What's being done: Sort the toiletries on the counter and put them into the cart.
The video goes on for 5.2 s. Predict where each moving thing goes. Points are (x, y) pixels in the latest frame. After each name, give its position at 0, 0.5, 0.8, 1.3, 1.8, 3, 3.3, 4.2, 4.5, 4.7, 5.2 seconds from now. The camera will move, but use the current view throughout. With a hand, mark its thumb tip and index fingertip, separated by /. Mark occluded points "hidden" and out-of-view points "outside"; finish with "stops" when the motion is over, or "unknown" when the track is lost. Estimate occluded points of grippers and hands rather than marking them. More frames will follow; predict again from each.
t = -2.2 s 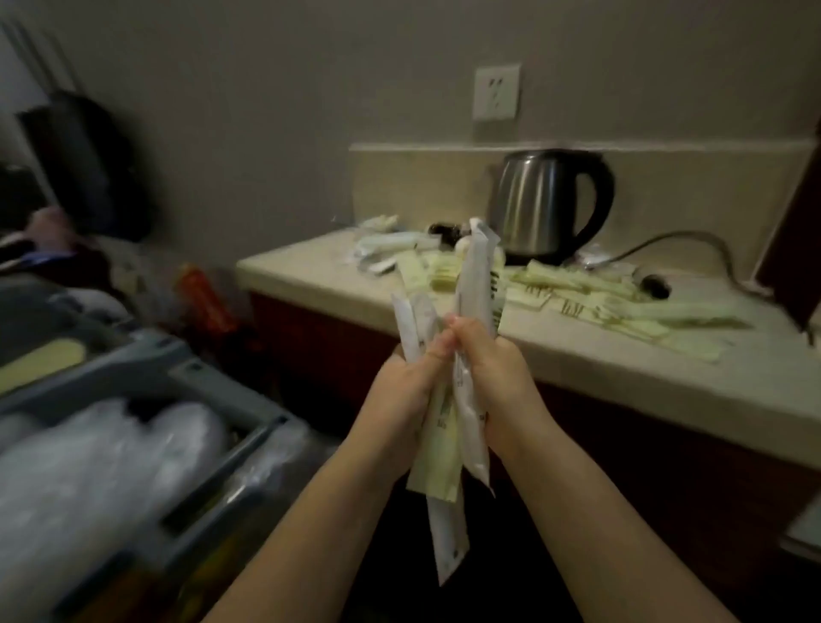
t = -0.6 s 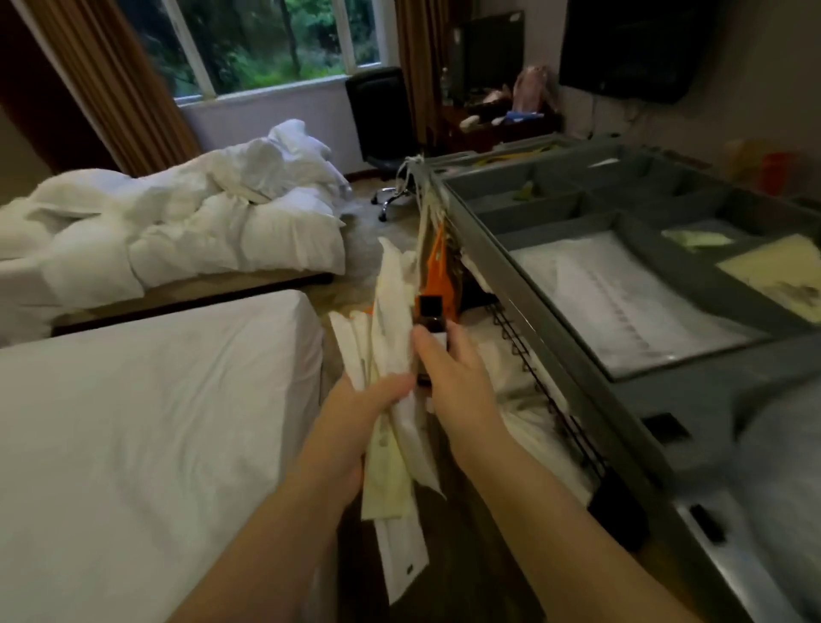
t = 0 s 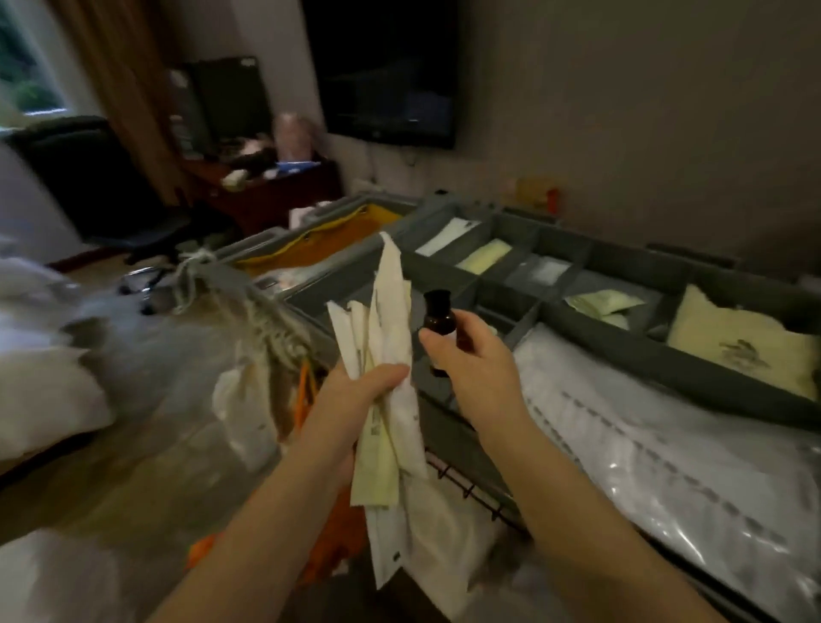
small dark bottle with white label: (439, 329) (461, 257) (466, 277) (470, 291) (465, 290) hidden hidden hidden hidden hidden hidden
long white toiletry packet: (396, 353) (372, 241) (351, 204) (349, 209) (359, 204) (355, 189) (367, 184) (335, 177) (341, 186) (334, 189) (381, 178)
long yellow toiletry packet: hidden hidden hidden hidden hidden (388, 277) (394, 256) (372, 238) (378, 244) stops
long yellow toiletry packet: (373, 424) (369, 300) (367, 261) (383, 276) (380, 274) (382, 260) (383, 256) hidden hidden hidden (373, 252)
long white toiletry packet: (376, 437) (373, 321) (370, 285) (387, 291) (384, 292) (388, 291) (387, 288) (375, 275) (381, 281) (380, 274) (384, 271)
long white toiletry packet: (367, 447) (365, 327) (364, 288) (378, 296) (376, 295) (383, 290) (380, 286) (366, 274) (375, 275) stops
left hand: (406, 364)/(393, 345) (393, 268)/(390, 275) (397, 241)/(404, 249) (409, 254)/(419, 262) (410, 259)/(418, 265) (408, 242)/(424, 251) (406, 248)/(417, 246) (383, 228)/(404, 228) (392, 232)/(398, 232) stops
right hand: (420, 326)/(429, 313) (453, 248)/(474, 229) (453, 273)/(474, 255) (458, 288)/(482, 268) (465, 273)/(475, 261) (384, 258)/(412, 229) (419, 243)/(446, 224) (388, 243)/(397, 232) (398, 250)/(408, 237) (393, 257)/(399, 245) (427, 211)/(444, 209)

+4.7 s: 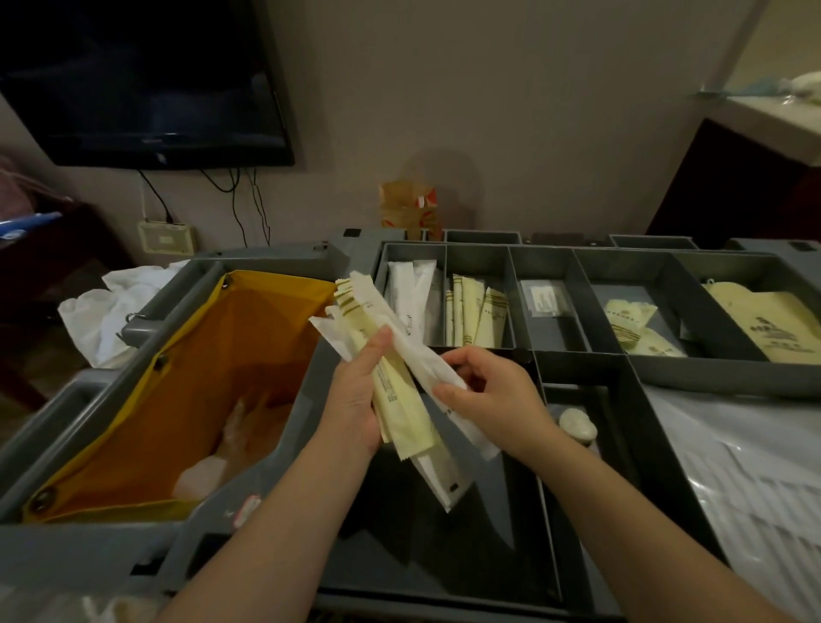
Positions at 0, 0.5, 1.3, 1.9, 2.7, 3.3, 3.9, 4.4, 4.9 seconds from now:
long white toiletry packet: (421, 362) (422, 279) (407, 279) (407, 279) (407, 279) (407, 279) (407, 279) (407, 279) hidden
long yellow toiletry packet: (389, 375) (380, 367) (427, 366) (494, 302) (488, 315) hidden hidden hidden hidden
long yellow toiletry packet: hidden (374, 382) (412, 390) (416, 358) (448, 355) (484, 297) (473, 303) stops
long white toiletry packet: (400, 411) (391, 398) (414, 416) (417, 418) (427, 417) (427, 414) (444, 407) (469, 402) (443, 340)
long white toiletry packet: (387, 415) (379, 403) (400, 423) (402, 422) (413, 430) (410, 424) (413, 424) (409, 423) (383, 389)
left hand: (396, 329)/(388, 326) (380, 326)/(378, 327) (419, 342)/(425, 334) (411, 346)/(413, 331) (437, 356)/(438, 338) (414, 349)/(422, 339) (425, 349)/(434, 341) (421, 350)/(413, 344) (384, 316)/(384, 307)
right hand: (430, 384)/(431, 361) (431, 288)/(440, 274) (420, 367)/(429, 344) (488, 292)/(495, 285) (444, 354)/(444, 353) (485, 287)/(485, 286) (422, 380)/(434, 351) (434, 360)/(416, 353) (422, 308)/(424, 310)

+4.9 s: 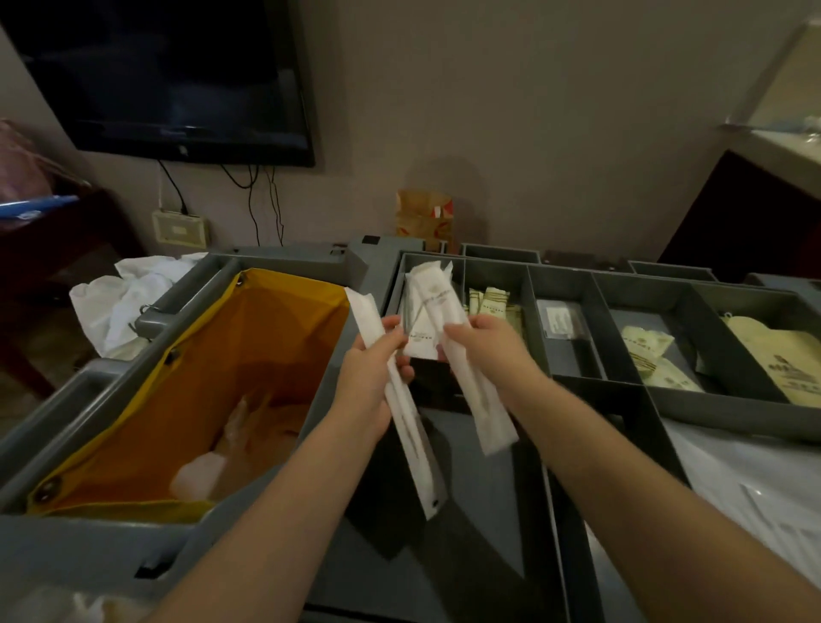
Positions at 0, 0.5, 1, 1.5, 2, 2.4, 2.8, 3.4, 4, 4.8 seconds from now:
long white toiletry packet: (462, 357) (422, 306) (428, 298) (428, 298) (428, 298) hidden hidden hidden hidden hidden
long white toiletry packet: (398, 402) (388, 407) (410, 371) (413, 303) (414, 296) (414, 296) hidden hidden hidden hidden
left hand: (405, 329)/(405, 319) (366, 323)/(390, 318) (368, 314)/(390, 312) (369, 319)/(381, 315) (396, 346)/(411, 344) (815, 590)/outside outside outside outside outside
right hand: (443, 323)/(444, 325) (408, 317)/(407, 307) (404, 365)/(413, 334) (416, 310)/(420, 313) (539, 326)/(529, 321) outside outside outside outside outside

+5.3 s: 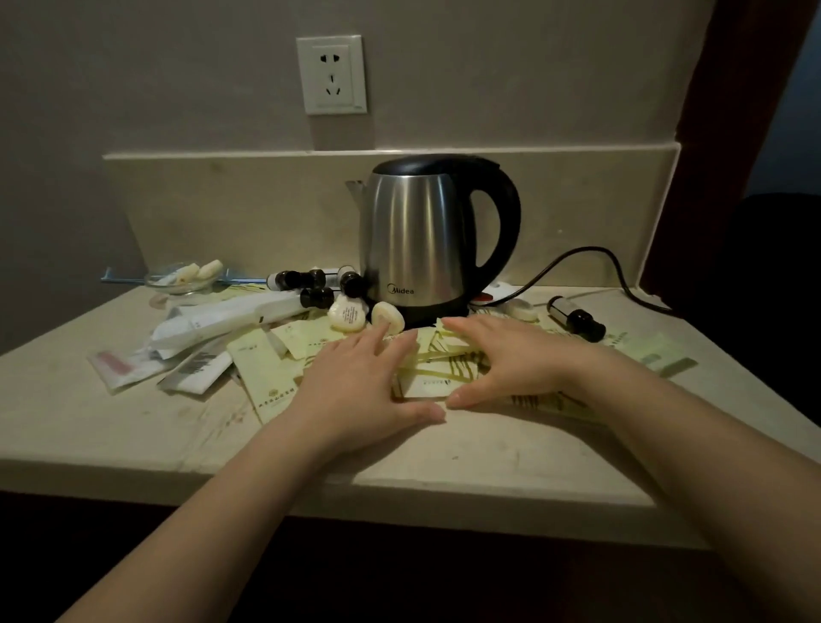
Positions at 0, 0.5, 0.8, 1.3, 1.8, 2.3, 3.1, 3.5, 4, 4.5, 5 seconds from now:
bunch of yellow sachets: (430, 360) (424, 352) (426, 340) (424, 289) (433, 185) (419, 229) (431, 266) (407, 294) (399, 322) (392, 306) (353, 353)
long yellow toiletry packet: hidden hidden hidden hidden hidden hidden hidden (495, 383) (488, 383) (475, 332) (431, 426)
long yellow toiletry packet: hidden hidden hidden (510, 328) (491, 302) (454, 312) (461, 348) (417, 377) (420, 399) (425, 381) (397, 458)
yellow striped sachet: hidden hidden hidden hidden (435, 162) (425, 195) (435, 219) (392, 236) (374, 273) (359, 256) (362, 301)
left hand: (451, 405)/(419, 317) (441, 373)/(420, 325) (421, 352)/(420, 327) (381, 320)/(384, 313) (340, 252)/(344, 228) (449, 288)/(409, 256) (438, 235)/(430, 231) (400, 254)/(388, 247) (389, 289)/(382, 290) (380, 270)/(365, 267) (363, 332)/(347, 315)
right hand: (444, 403)/(436, 315) (428, 360)/(402, 314) (446, 335)/(415, 302) (456, 281)/(445, 237) (439, 177)/(465, 129) (430, 213)/(448, 178) (438, 249)/(445, 218) (476, 260)/(472, 248) (470, 389)/(476, 341) (460, 253)/(450, 265) (431, 318)/(438, 320)

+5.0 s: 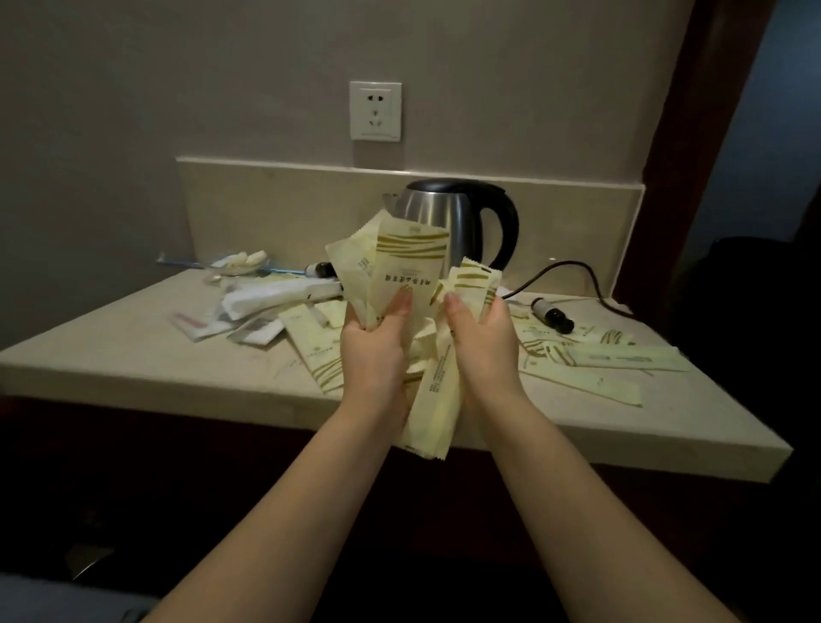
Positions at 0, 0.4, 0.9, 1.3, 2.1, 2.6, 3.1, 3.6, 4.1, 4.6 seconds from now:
bunch of yellow sachets: (398, 308) outside hidden hidden hidden hidden hidden outside outside outside
long yellow toiletry packet: (449, 362) outside hidden hidden hidden hidden outside outside outside outside
long yellow toiletry packet: (423, 385) outside hidden hidden hidden hidden outside outside outside outside
yellow striped sachet: (408, 272) (13, 622) hidden hidden hidden hidden outside outside outside outside
left hand: (408, 292)/(396, 282) outside unknown
right hand: (453, 289)/(457, 293) (268, 509)/(266, 492) unknown

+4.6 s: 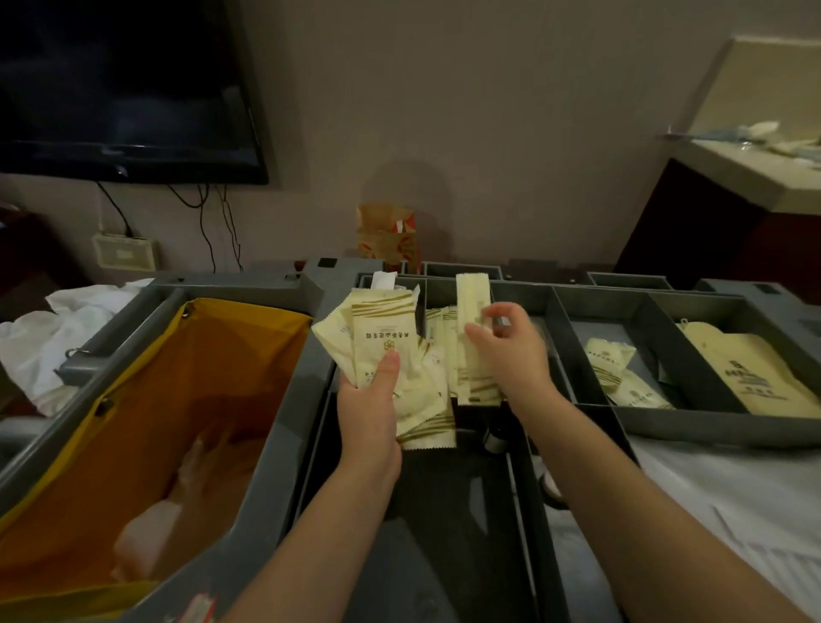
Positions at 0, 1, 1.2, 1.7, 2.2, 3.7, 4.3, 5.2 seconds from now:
bunch of yellow sachets: (395, 379) (452, 403) (502, 406) (570, 386) (559, 397) (574, 411) (590, 424) (580, 405)
yellow striped sachet: (384, 337) (460, 367) (518, 377) (631, 338) (586, 347) (616, 346) stops
yellow striped sachet: (340, 331) (419, 350) (483, 346) (563, 321) (557, 333) (621, 339) (647, 338) hidden
yellow striped sachet: hidden hidden hidden hidden hidden (544, 358) (566, 347) (631, 341)
left hand: (395, 351)/(381, 339) (468, 381)/(457, 357) (533, 393)/(510, 368) (583, 367)/(571, 347) (572, 383)/(556, 356) (579, 382)/(559, 361) (595, 385)/(579, 349) (587, 394)/(567, 356)
right hand: (471, 320)/(481, 303) (466, 379)/(490, 349) (535, 378)/(538, 369) (653, 331)/(643, 326) (615, 330)/(623, 322) (637, 342)/(643, 312) (594, 352)/(583, 339) (647, 345)/(650, 343)

